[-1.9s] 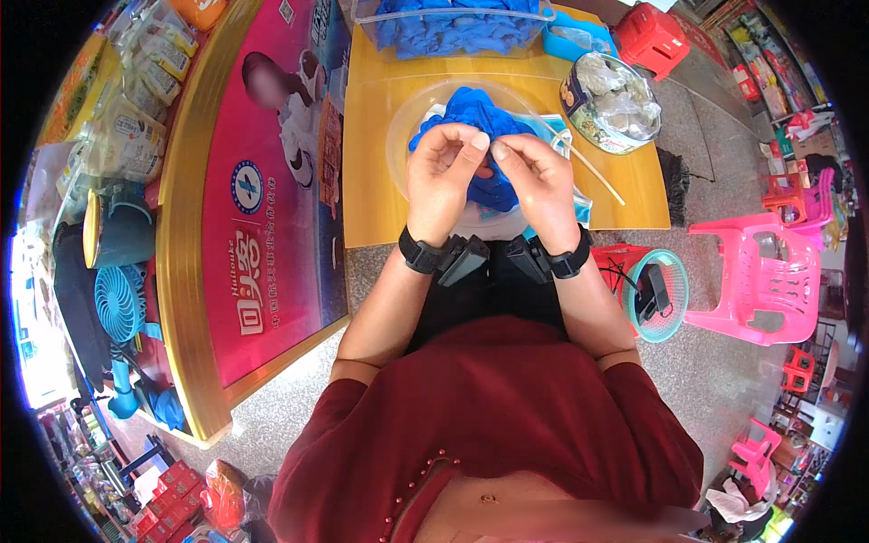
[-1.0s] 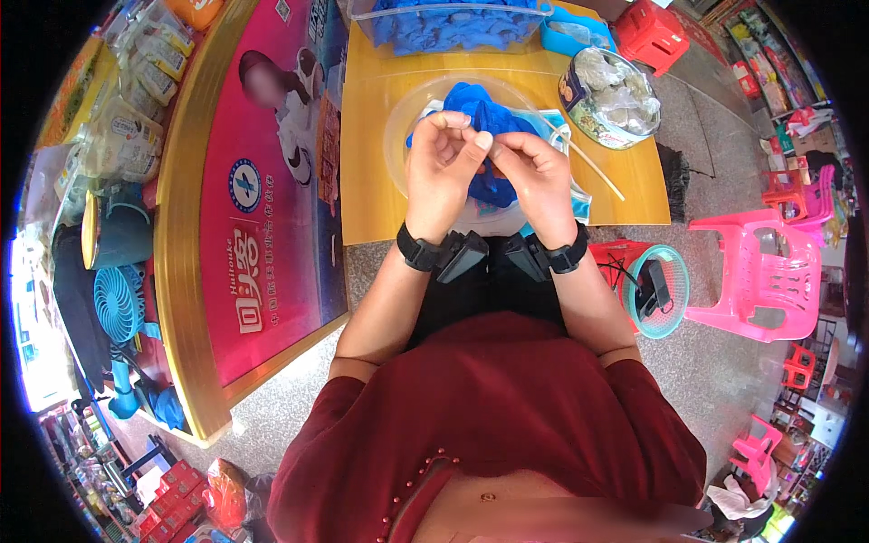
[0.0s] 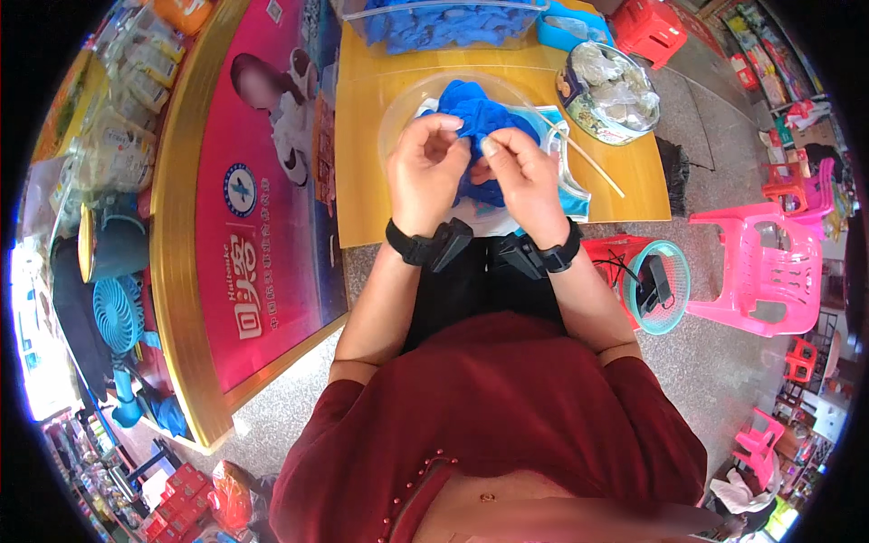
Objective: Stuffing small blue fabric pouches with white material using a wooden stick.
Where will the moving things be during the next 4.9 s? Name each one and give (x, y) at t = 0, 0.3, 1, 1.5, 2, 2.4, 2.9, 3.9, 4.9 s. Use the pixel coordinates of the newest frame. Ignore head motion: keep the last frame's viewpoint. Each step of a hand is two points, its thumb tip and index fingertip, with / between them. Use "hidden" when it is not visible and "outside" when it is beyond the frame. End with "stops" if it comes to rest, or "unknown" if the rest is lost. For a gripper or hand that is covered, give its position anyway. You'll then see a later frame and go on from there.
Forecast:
blue fabric bundle: (474, 132) (469, 132) (476, 143) (472, 143) (469, 127) (458, 123) (457, 143) (465, 123) (463, 125)
small clear bag of whitish material: hidden hidden (605, 100) (529, 135) (465, 161) (484, 154) (491, 162) (475, 171) (487, 172)
left hand: (465, 142)/(456, 124) (455, 143)/(451, 135) (431, 139)/(431, 132) (434, 136)/(432, 127) (442, 136)/(440, 120) (472, 145)/(471, 130) (423, 128)/(417, 113) (457, 138)/(454, 117) (466, 140)/(462, 118)
right hand: (485, 144)/(482, 148) (485, 147)/(484, 147) (624, 106)/(612, 94) (522, 120)/(511, 117) (461, 138)/(454, 132) (482, 132)/(483, 132) (504, 151)/(491, 131) (473, 154)/(472, 146) (483, 143)/(478, 137)

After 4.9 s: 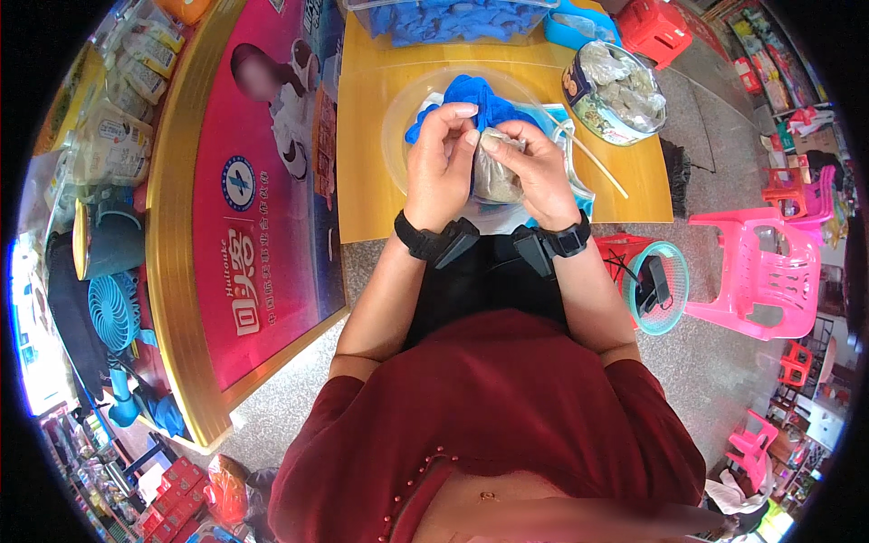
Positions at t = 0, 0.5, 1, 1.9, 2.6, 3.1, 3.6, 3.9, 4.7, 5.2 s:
small clear bag of whitish material: (496, 168) (508, 167) (500, 170) (500, 169) (482, 166) (486, 168) (471, 158) (503, 142) (515, 146) (509, 156)
left hand: (476, 135)/(472, 112) (492, 148)/(501, 127) (482, 146)/(483, 117) (483, 145)/(482, 108) (475, 142)/(474, 106) (481, 146)/(481, 110) (458, 133)/(454, 113) (479, 145)/(472, 110) (483, 148)/(475, 101) (485, 151)/(482, 106)
right hand: (493, 139)/(488, 133) (504, 132)/(507, 129) (499, 132)/(492, 130) (497, 136)/(492, 130) (487, 140)/(483, 129) (492, 136)/(495, 130) (486, 163)/(482, 142) (518, 129)/(510, 127) (506, 147)/(504, 135) (505, 143)/(500, 137)

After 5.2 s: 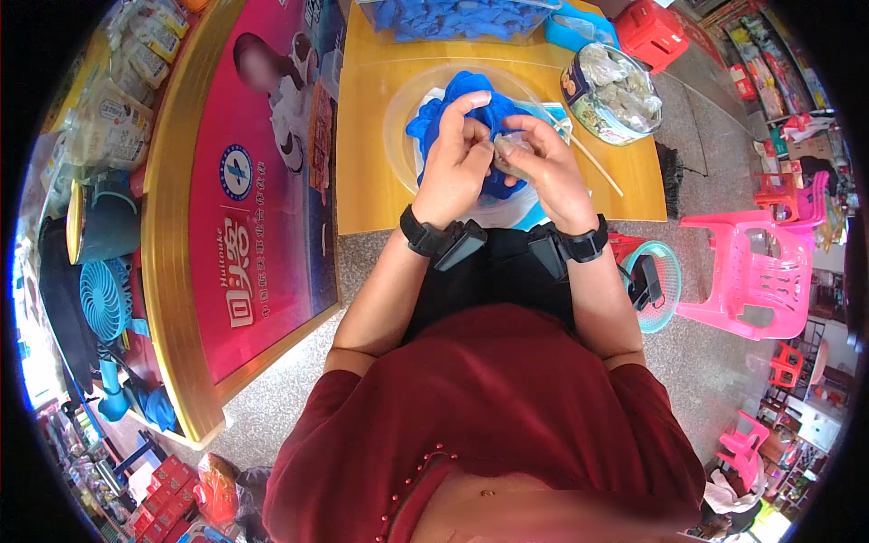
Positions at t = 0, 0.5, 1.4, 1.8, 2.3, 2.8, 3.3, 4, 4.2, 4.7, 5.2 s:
small clear bag of whitish material: (509, 151) (516, 147) (497, 160) (513, 164) (503, 155) (495, 157) (498, 171) (493, 166) (500, 165) (490, 121) (526, 144)
left hand: (485, 145)/(484, 101) (493, 146)/(488, 106) (485, 139)/(484, 96) (500, 146)/(509, 113) (490, 139)/(491, 100) (497, 147)/(487, 107) (504, 151)/(499, 110) (487, 143)/(484, 116) (498, 145)/(499, 122) (496, 134)/(492, 112) (487, 131)/(491, 124)
right hand: (506, 138)/(500, 132) (509, 140)/(515, 132) (514, 138)/(505, 133) (513, 135)/(519, 131) (520, 132)/(517, 124) (515, 141)/(512, 145) (519, 145)/(516, 152) (512, 150)/(508, 155) (524, 139)/(518, 147) (520, 148)/(519, 138) (520, 139)/(518, 122)

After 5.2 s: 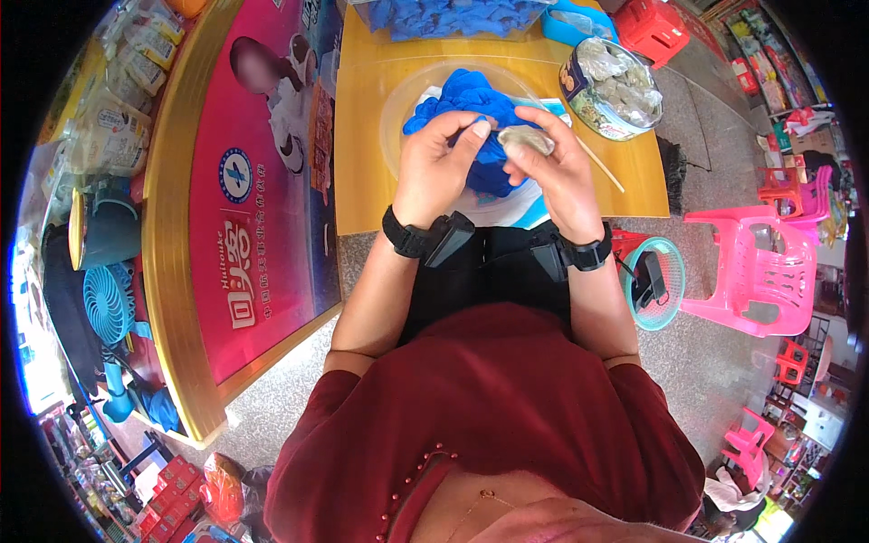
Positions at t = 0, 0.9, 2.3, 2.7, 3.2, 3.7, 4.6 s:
blue fabric bundle: (481, 130) (477, 120) (476, 117) (471, 109) (471, 105) (473, 118) (486, 106)
small clear bag of whitish material: (524, 141) (510, 152) (495, 153) (486, 140) (481, 132) (497, 114) (522, 120)
left hand: (484, 129)/(489, 121) (495, 131)/(494, 130) (471, 150)/(469, 135) (456, 137)/(460, 131) (455, 132)/(455, 126) (471, 108)/(473, 105) (450, 97)/(474, 85)
right hand: (518, 136)/(516, 120) (493, 155)/(495, 155) (491, 160)/(493, 135) (481, 143)/(485, 129) (474, 142)/(476, 124) (491, 128)/(492, 108) (510, 122)/(508, 105)

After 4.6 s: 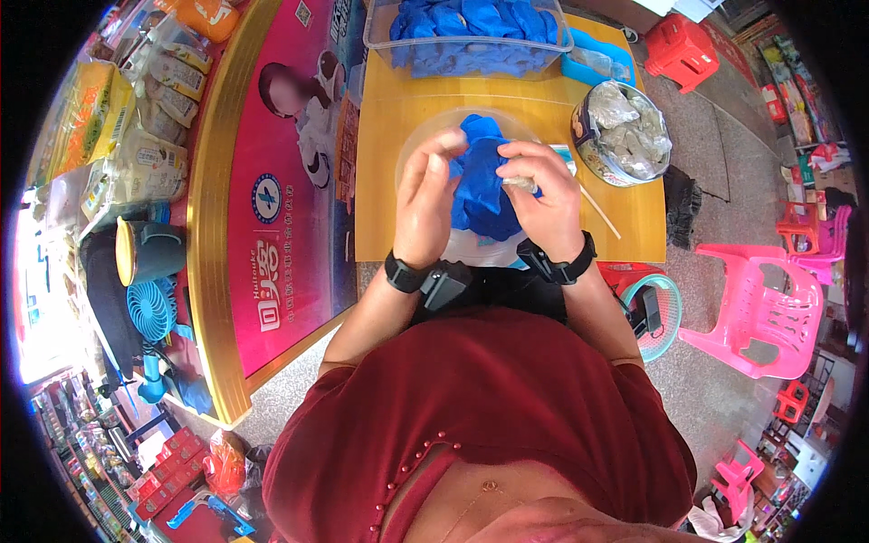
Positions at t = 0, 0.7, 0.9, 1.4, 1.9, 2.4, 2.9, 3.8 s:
small clear bag of whitish material: (519, 181) (484, 196) (481, 195) (485, 196) (485, 180) (508, 182) (487, 180) (490, 176)
left hand: (449, 169)/(474, 153) (458, 159)/(470, 152) (454, 153)/(466, 150) (465, 161)/(472, 156) (458, 155)/(475, 161) (492, 199)/(495, 163) (463, 159)/(465, 151) (476, 155)/(481, 147)
right hand: (509, 180)/(506, 168) (481, 186)/(476, 174) (487, 189)/(482, 180) (484, 177)/(485, 176) (480, 189)/(485, 158) (507, 161)/(497, 161) (480, 195)/(484, 170) (472, 187)/(472, 172)

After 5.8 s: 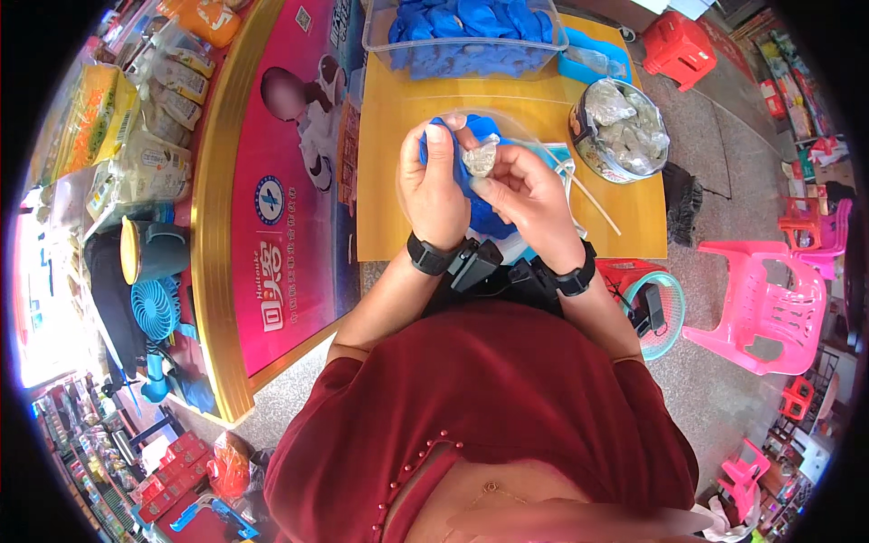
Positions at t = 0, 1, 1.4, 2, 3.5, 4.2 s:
small clear bag of whitish material: (479, 157) (494, 180) (502, 177) (482, 183) (497, 199) hidden
left hand: (435, 131)/(457, 127) (457, 151)/(484, 145) (464, 159)/(479, 155) (449, 152)/(476, 144) (457, 175)/(494, 169) (446, 181)/(480, 173)
right hand: (482, 182)/(483, 162) (496, 183)/(492, 174) (496, 180)/(500, 174) (486, 185)/(485, 176) (503, 196)/(504, 197) (483, 227)/(471, 200)

